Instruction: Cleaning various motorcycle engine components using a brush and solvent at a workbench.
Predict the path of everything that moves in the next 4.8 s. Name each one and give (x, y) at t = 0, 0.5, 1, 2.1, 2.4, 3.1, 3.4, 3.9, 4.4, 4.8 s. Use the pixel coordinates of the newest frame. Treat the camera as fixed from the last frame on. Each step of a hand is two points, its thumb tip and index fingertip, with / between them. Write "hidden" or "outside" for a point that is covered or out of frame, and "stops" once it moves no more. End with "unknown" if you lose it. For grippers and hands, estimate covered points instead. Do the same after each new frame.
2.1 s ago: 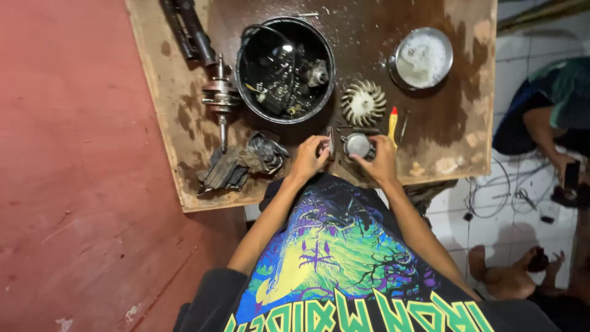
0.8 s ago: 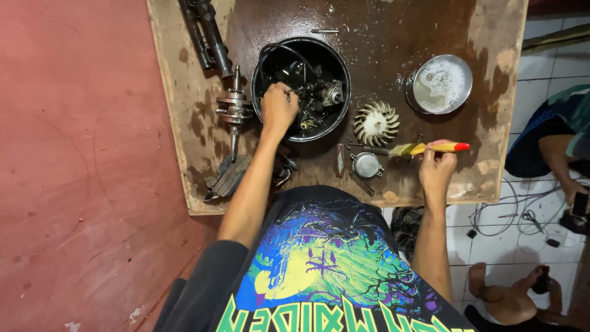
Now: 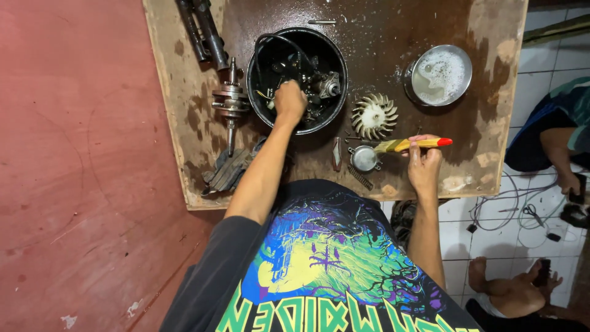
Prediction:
yellow paintbrush with red tip: (412, 144) (403, 131) (325, 107) (363, 80) (385, 109) (408, 141) (413, 146) (403, 134) (445, 105) (453, 93)
starter motor with black cable: (326, 85) (326, 85) (326, 85) (326, 85) (326, 85) (326, 85) (325, 84) (321, 91) (293, 104) (288, 122)
left hand: (302, 91)/(296, 91) (285, 92)/(295, 93) (275, 112)/(292, 115) (266, 114)/(277, 113) (270, 107)/(275, 102) (305, 95)/(308, 88) (327, 101)/(325, 70) (334, 103)/(326, 84) (306, 109)/(299, 90) (301, 115)/(309, 99)
right hand: (413, 140)/(415, 138) (414, 129)/(418, 122) (313, 107)/(320, 98) (348, 74)/(352, 58) (372, 103)/(376, 91) (397, 134)/(401, 124) (401, 140)/(405, 131) (392, 128)/(394, 120) (437, 99)/(446, 92) (445, 88)/(453, 82)

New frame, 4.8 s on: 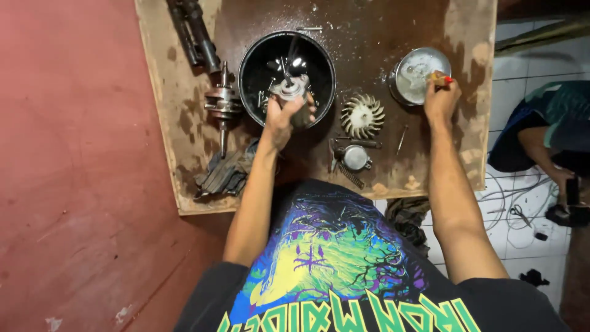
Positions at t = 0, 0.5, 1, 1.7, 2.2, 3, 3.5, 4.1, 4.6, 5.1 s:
yellow paintbrush with red tip: (439, 81) (437, 85) (456, 85) (347, 86) (301, 109) (328, 90) (319, 83) (347, 66) (311, 84) (335, 89)
starter motor with black cable: (292, 92) (253, 102) (246, 98) (271, 96) (264, 96) (248, 99) (249, 100) (244, 106) (245, 97) (243, 98)
left hand: (301, 98)/(307, 84) (232, 87)/(263, 87) (226, 85)/(255, 80) (263, 78)/(278, 74) (262, 77)/(277, 74) (236, 77)/(263, 79) (244, 79)/(269, 81) (239, 83)/(265, 83) (242, 81)/(274, 80) (236, 87)/(262, 83)
right hand: (431, 78)/(438, 72) (431, 82)/(436, 78) (452, 76)/(453, 73) (328, 84)/(329, 73) (291, 96)/(292, 89) (301, 85)/(300, 76) (301, 72)/(301, 65) (322, 53)/(323, 44) (293, 83)/(290, 81) (310, 84)/(311, 81)

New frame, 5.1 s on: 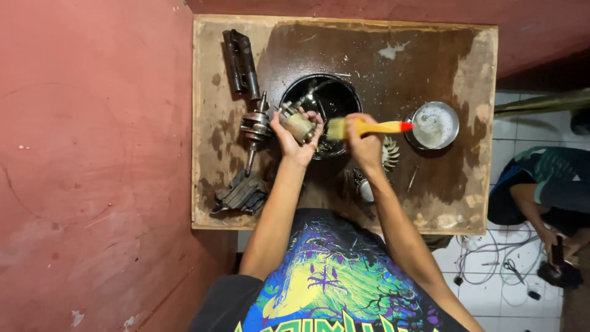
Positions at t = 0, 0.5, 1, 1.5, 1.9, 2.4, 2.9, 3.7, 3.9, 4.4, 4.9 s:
yellow paintbrush with red tip: (367, 127) (368, 132) (356, 128) (361, 119) (378, 113) (388, 93) (366, 109) (377, 128) (365, 122) (393, 105) (377, 98)
starter motor with black cable: (297, 124) (301, 122) (318, 108) (324, 125) (323, 128) (330, 135) (318, 130) (302, 121) (292, 123) (300, 132) (314, 142)
left hand: (275, 113)/(299, 113) (276, 110)/(301, 109) (301, 102)/(318, 93) (312, 115)/(327, 110) (333, 136)/(320, 116) (337, 144)/(325, 123) (331, 145)/(322, 123) (300, 114)/(309, 113) (292, 115)/(300, 122) (297, 127)/(305, 125) (314, 133)/(312, 126)
right hand: (345, 120)/(345, 117) (341, 122)/(341, 114) (340, 113)/(343, 103) (338, 110)/(339, 102) (356, 108)/(355, 102) (355, 100)/(351, 93) (347, 112)/(343, 105) (364, 120)/(360, 120) (355, 117)/(347, 124) (387, 87)/(385, 83) (385, 101)/(374, 85)

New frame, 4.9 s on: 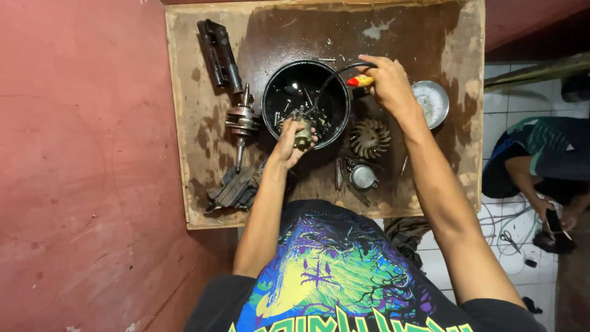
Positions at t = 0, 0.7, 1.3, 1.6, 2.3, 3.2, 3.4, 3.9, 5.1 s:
yellow paintbrush with red tip: (363, 81) (471, 98) (437, 110) (428, 116) (409, 117) (322, 133) (333, 100) (315, 117) (359, 118)
starter motor with black cable: (301, 133) (320, 143) (308, 139) (304, 128) (317, 128) (308, 115) (307, 122) (306, 110) (304, 122)
left hand: (302, 123)/(299, 116) (319, 130)/(333, 130) (305, 126)/(314, 119) (294, 112)/(307, 109) (304, 109)/(320, 105) (280, 104)/(307, 99) (283, 106)/(308, 98) (283, 103)/(306, 94) (282, 101)/(309, 114)
right hand: (371, 84)/(358, 68) (487, 80)/(457, 72) (425, 111)/(434, 112) (419, 117)/(427, 113) (395, 112)/(400, 107) (307, 132)/(308, 124) (313, 99)/(314, 94) (305, 119)/(307, 118) (337, 113)/(337, 110)

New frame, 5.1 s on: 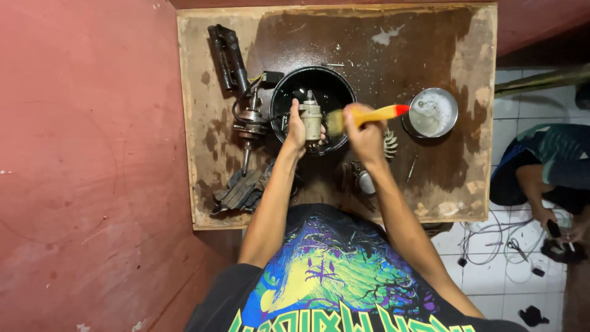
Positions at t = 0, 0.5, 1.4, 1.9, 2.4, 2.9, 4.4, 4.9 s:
yellow paintbrush with red tip: (367, 116) (362, 107) (357, 112) (382, 116) (367, 134) (360, 130) (346, 115) (353, 120)
starter motor with black cable: (312, 121) (317, 124) (318, 131) (318, 127) (305, 127) (290, 134) (299, 130) (301, 135)
left hand: (291, 99)/(317, 112) (301, 103)/(324, 115) (312, 115)/(318, 132) (301, 110)/(328, 122) (292, 111)/(307, 106) (272, 107)/(291, 112) (283, 109)/(309, 112) (279, 112)/(304, 114)
right hand: (345, 111)/(345, 108) (342, 102)/(342, 101) (339, 101)/(341, 96) (356, 108)/(357, 102) (338, 127)/(338, 121) (337, 124)/(337, 119) (328, 114)/(326, 115) (329, 119)/(328, 118)

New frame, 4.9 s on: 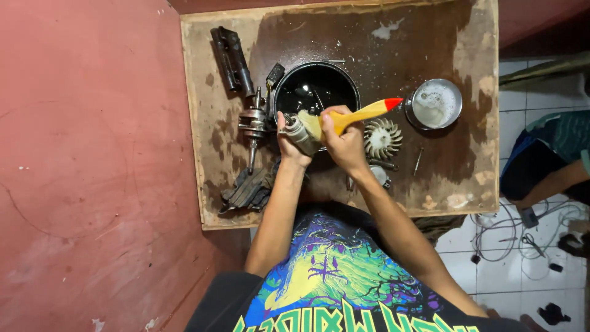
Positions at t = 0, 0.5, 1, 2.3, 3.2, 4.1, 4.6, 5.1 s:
yellow paintbrush with red tip: (350, 118) (359, 117) (371, 98) (367, 108) (356, 124) (361, 129) (355, 124) (346, 99)
starter motor with black cable: (301, 135) (304, 120) (306, 116) (319, 106) (318, 110) (318, 106) (296, 112) (316, 110)
left hand: (278, 113)/(302, 114) (268, 106)/(305, 98) (287, 96)/(313, 101) (305, 105)/(329, 107) (334, 122)/(322, 105) (313, 104)/(326, 107) (292, 104)/(299, 101) (316, 123)/(326, 96)
right hand: (326, 117)/(325, 116) (333, 111)/(334, 111) (345, 92)/(343, 90) (342, 94)/(344, 81) (328, 112)/(331, 101) (331, 120)/(333, 113) (340, 117)/(334, 118) (323, 123)/(321, 104)

